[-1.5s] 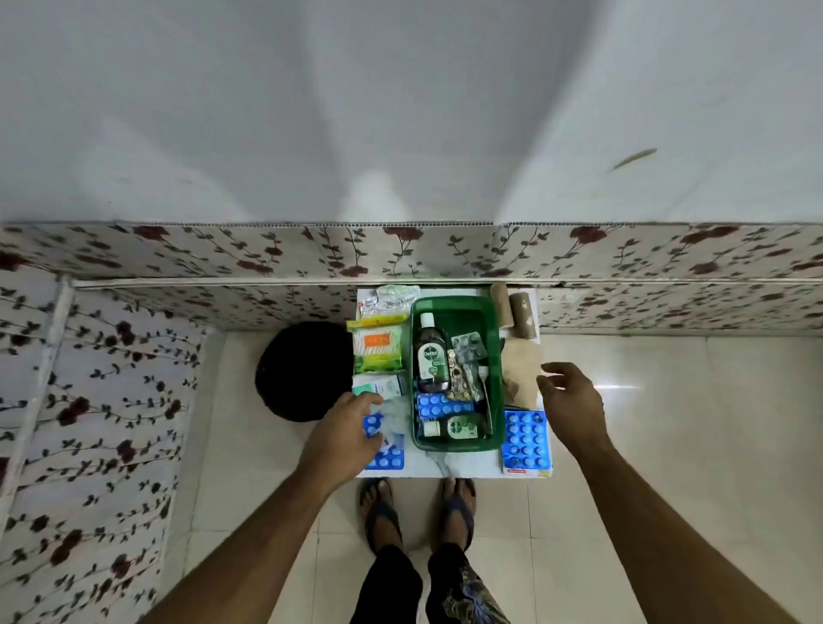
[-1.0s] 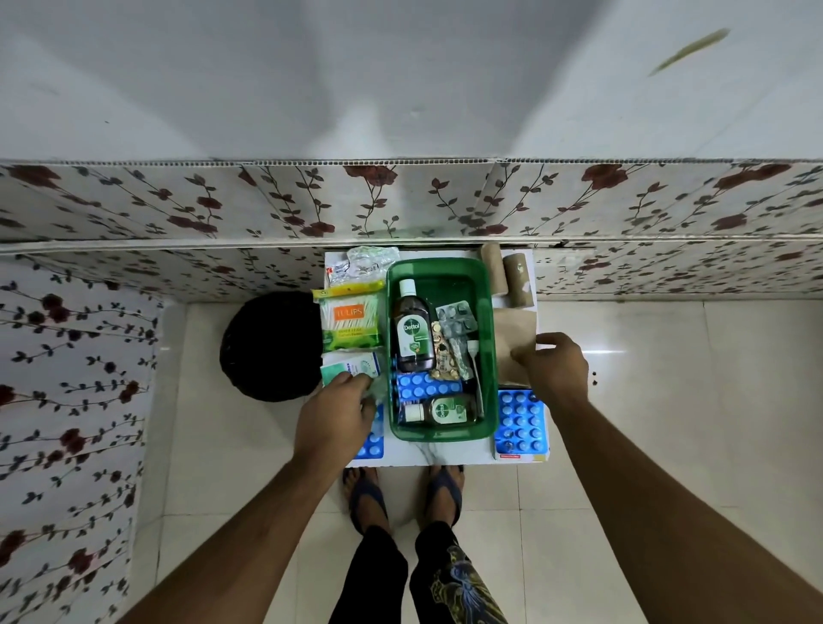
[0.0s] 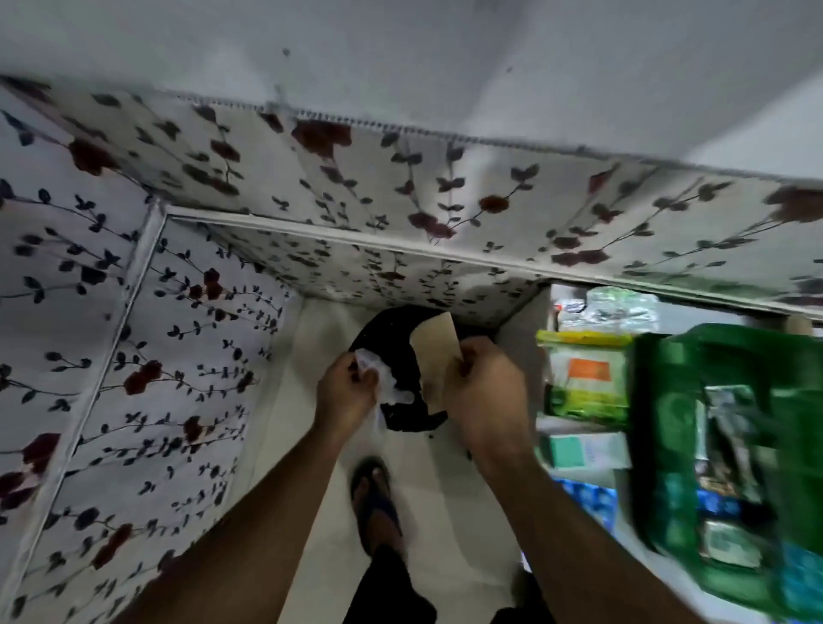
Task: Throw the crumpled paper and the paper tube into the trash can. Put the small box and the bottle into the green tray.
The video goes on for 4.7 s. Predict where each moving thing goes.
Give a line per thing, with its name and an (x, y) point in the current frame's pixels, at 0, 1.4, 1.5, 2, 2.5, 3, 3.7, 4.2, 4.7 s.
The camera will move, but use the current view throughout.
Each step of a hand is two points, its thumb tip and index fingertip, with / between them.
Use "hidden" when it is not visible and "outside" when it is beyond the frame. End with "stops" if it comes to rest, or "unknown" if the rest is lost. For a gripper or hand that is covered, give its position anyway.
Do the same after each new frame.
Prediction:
small green and white box: (588, 450) (588, 450) (588, 450) (578, 446) (813, 436) (771, 400) (758, 395) (750, 393) (750, 393)
white ointment tube: outside outside outside outside outside outside (719, 375) (688, 382) (688, 382)
small round tape roll: (584, 530) (584, 530) (584, 530) (584, 530) (584, 530) (584, 530) (584, 530) (586, 529) (608, 517)
left hand: (374, 370)/(374, 366) (556, 476)/(560, 446) (579, 484)/(577, 438) (572, 475)/(562, 427) outside/(811, 466) (802, 417)/(776, 411) (590, 405)/(610, 401) (617, 570)/(601, 503) (628, 548)/(630, 498)
right hand: (458, 364)/(454, 357) outside outside outside outside outside (757, 413)/(747, 405) outside outside

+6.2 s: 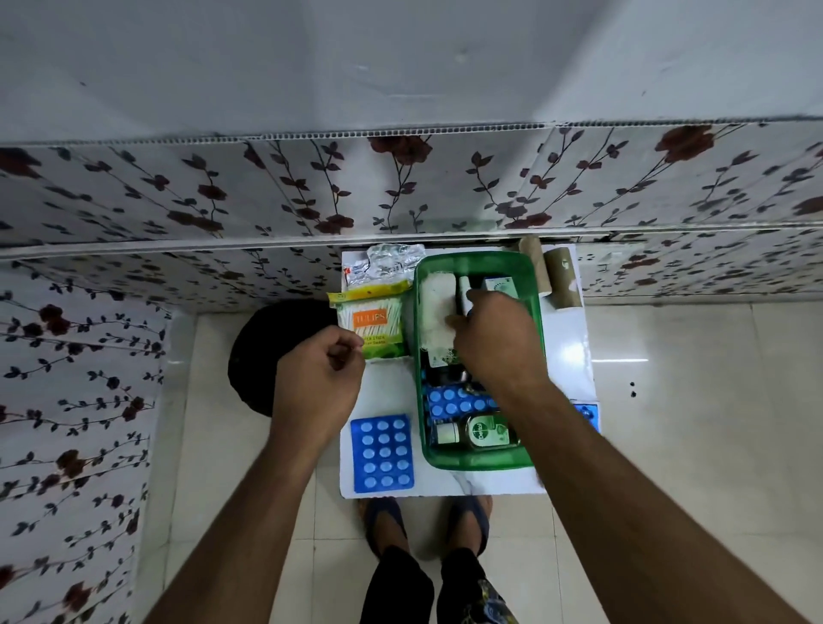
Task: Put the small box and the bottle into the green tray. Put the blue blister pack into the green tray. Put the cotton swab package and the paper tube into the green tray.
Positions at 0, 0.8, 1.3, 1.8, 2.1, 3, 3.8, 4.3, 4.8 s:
blue blister pack: (382, 453) (385, 459) (437, 405) (505, 418) (442, 410) (442, 410) hidden hidden hidden
blue blister pack: (586, 416) (579, 448) (621, 430) (628, 385) (506, 419) (465, 413) stops
cotton swab package: (370, 320) (370, 320) (370, 320) (370, 320) (370, 320) (373, 321) (332, 352) (498, 408) (491, 411)
brown paper tube: (562, 277) (562, 277) (562, 277) (562, 277) (562, 277) (562, 271) (598, 306) (604, 332) (507, 307)
left hand: (356, 355)/(365, 349) (389, 454)/(350, 438) (411, 384)/(416, 349) (473, 391)/(479, 364) (378, 363)/(389, 351) (386, 326)/(337, 298) (343, 368)/(310, 311) (481, 410)/(477, 364) (445, 354)/(452, 323)
right hand: (463, 312)/(470, 308) (583, 443)/(605, 427) (637, 423)/(642, 405) (636, 376)/(640, 354) (525, 407)/(512, 370) (564, 280)/(572, 288) (604, 318)/(594, 321) (603, 356)/(596, 338) (510, 322)/(513, 336)

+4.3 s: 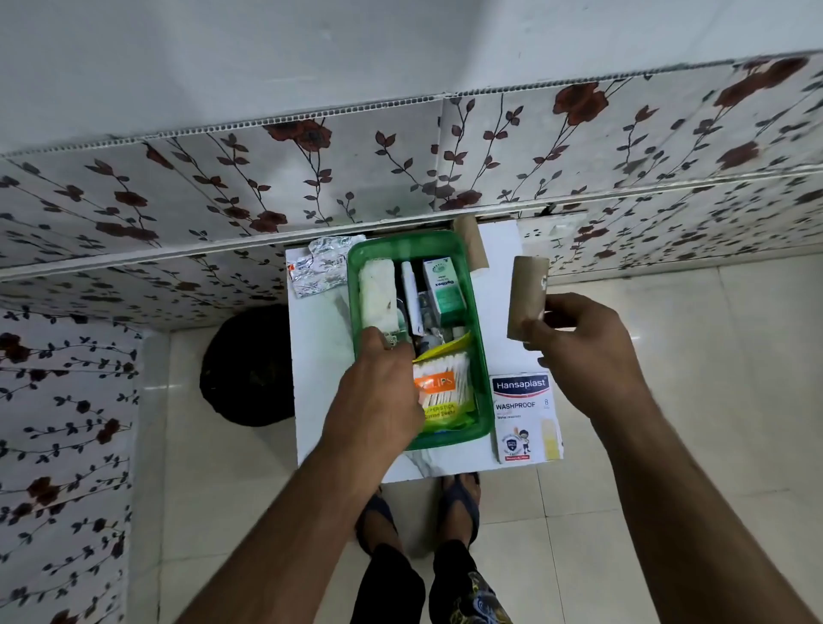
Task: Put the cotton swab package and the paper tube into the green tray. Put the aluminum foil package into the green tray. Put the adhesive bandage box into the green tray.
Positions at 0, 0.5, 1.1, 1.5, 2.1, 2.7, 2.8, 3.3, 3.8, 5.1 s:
brown paper tube: (527, 297) (431, 283) (414, 294) (414, 294) (414, 294) (414, 294) hidden hidden hidden hidden
brown paper tube: (471, 243) (471, 243) (471, 243) (462, 231) (503, 242) (491, 268) (486, 272) (460, 274) (432, 269) (453, 271)
aluminum foil package: (325, 264) (325, 264) (325, 264) (330, 260) (277, 245) (391, 277) (405, 282) (409, 294) (395, 297) (398, 298)
left hand: (420, 388)/(415, 344) (373, 334)/(379, 304) (312, 293)/(302, 274) (331, 270)/(276, 261) (264, 268)/(250, 241) (378, 283)/(354, 304) (381, 286)/(350, 293) (388, 319)/(384, 269) (396, 317)/(364, 270) (494, 356)/(506, 342)
right hand: (525, 320)/(521, 304) (434, 297)/(440, 311) (452, 238)/(458, 245) (459, 224)/(472, 247) (500, 230)/(503, 237) (488, 264)/(495, 261) (486, 267)/(492, 264) (458, 251)/(470, 264) (436, 260)/(455, 256) (560, 413)/(574, 415)

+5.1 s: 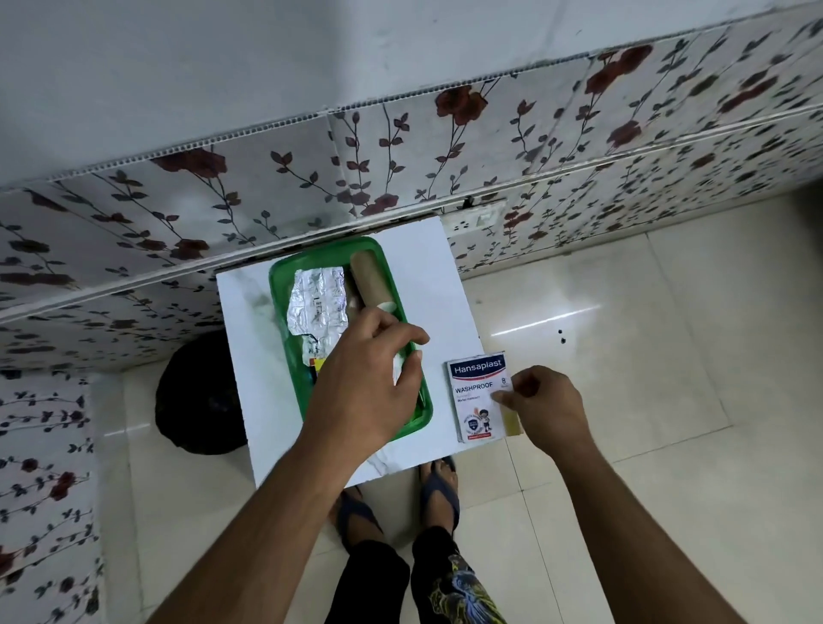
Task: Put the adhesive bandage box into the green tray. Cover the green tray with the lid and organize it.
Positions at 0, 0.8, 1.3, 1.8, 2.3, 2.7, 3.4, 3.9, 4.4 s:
Hansaplast bandage box: (482, 396) (313, 306) (321, 303) (321, 303) (321, 303) (321, 303) hidden hidden hidden
Hansaplast bandage box: hidden (417, 346) (359, 377) (383, 374) (383, 374) (383, 374) hidden hidden hidden
green plastic tray: (350, 341) (350, 341) (350, 341) (350, 341) (390, 329) (406, 337) (323, 356) (330, 355) (334, 354)
green lid with yellow label: hidden hidden hidden hidden (325, 359) (262, 375) (310, 351) (330, 350) (334, 351)
left hand: (417, 350)/(428, 335) (299, 303)/(279, 279) (256, 329)/(261, 315) (270, 373)/(275, 366) (322, 361)/(312, 370) (237, 363)/(222, 391) (372, 336)/(340, 327) (305, 343)/(270, 314) (262, 245)/(286, 258)
right hand: (499, 392)/(513, 392) (440, 346)/(445, 340) (376, 362)/(385, 344) (391, 350)/(406, 322) (456, 341)/(449, 357) (469, 350)/(459, 365) (420, 350)/(395, 353) (360, 334)/(368, 311) (351, 235)/(339, 256)

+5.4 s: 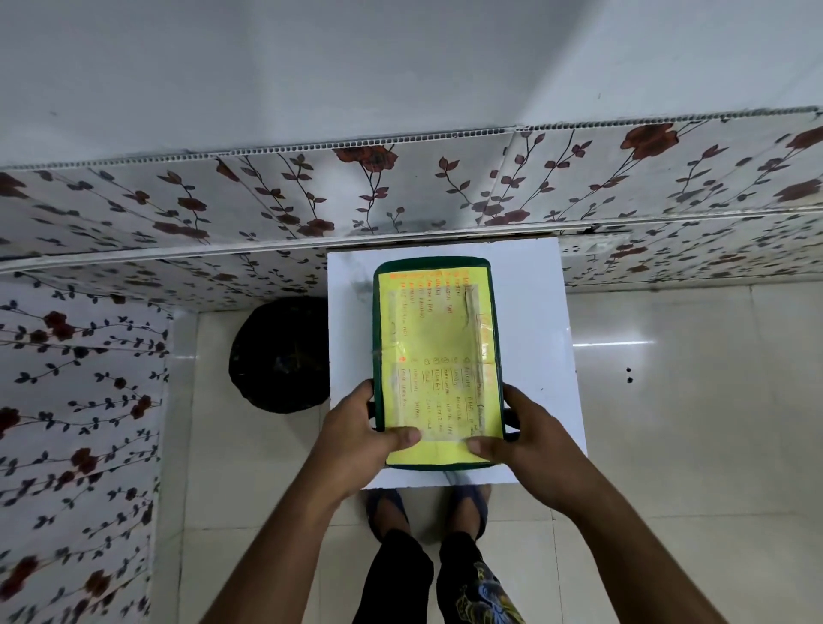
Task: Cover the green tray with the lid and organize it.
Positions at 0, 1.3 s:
green plastic tray: (437, 368) (478, 440)
green lid with yellow label: (437, 363) (478, 429)
left hand: (418, 433)/(407, 389) (379, 389)/(329, 290)
right hand: (466, 439)/(475, 382) (579, 363)/(615, 240)

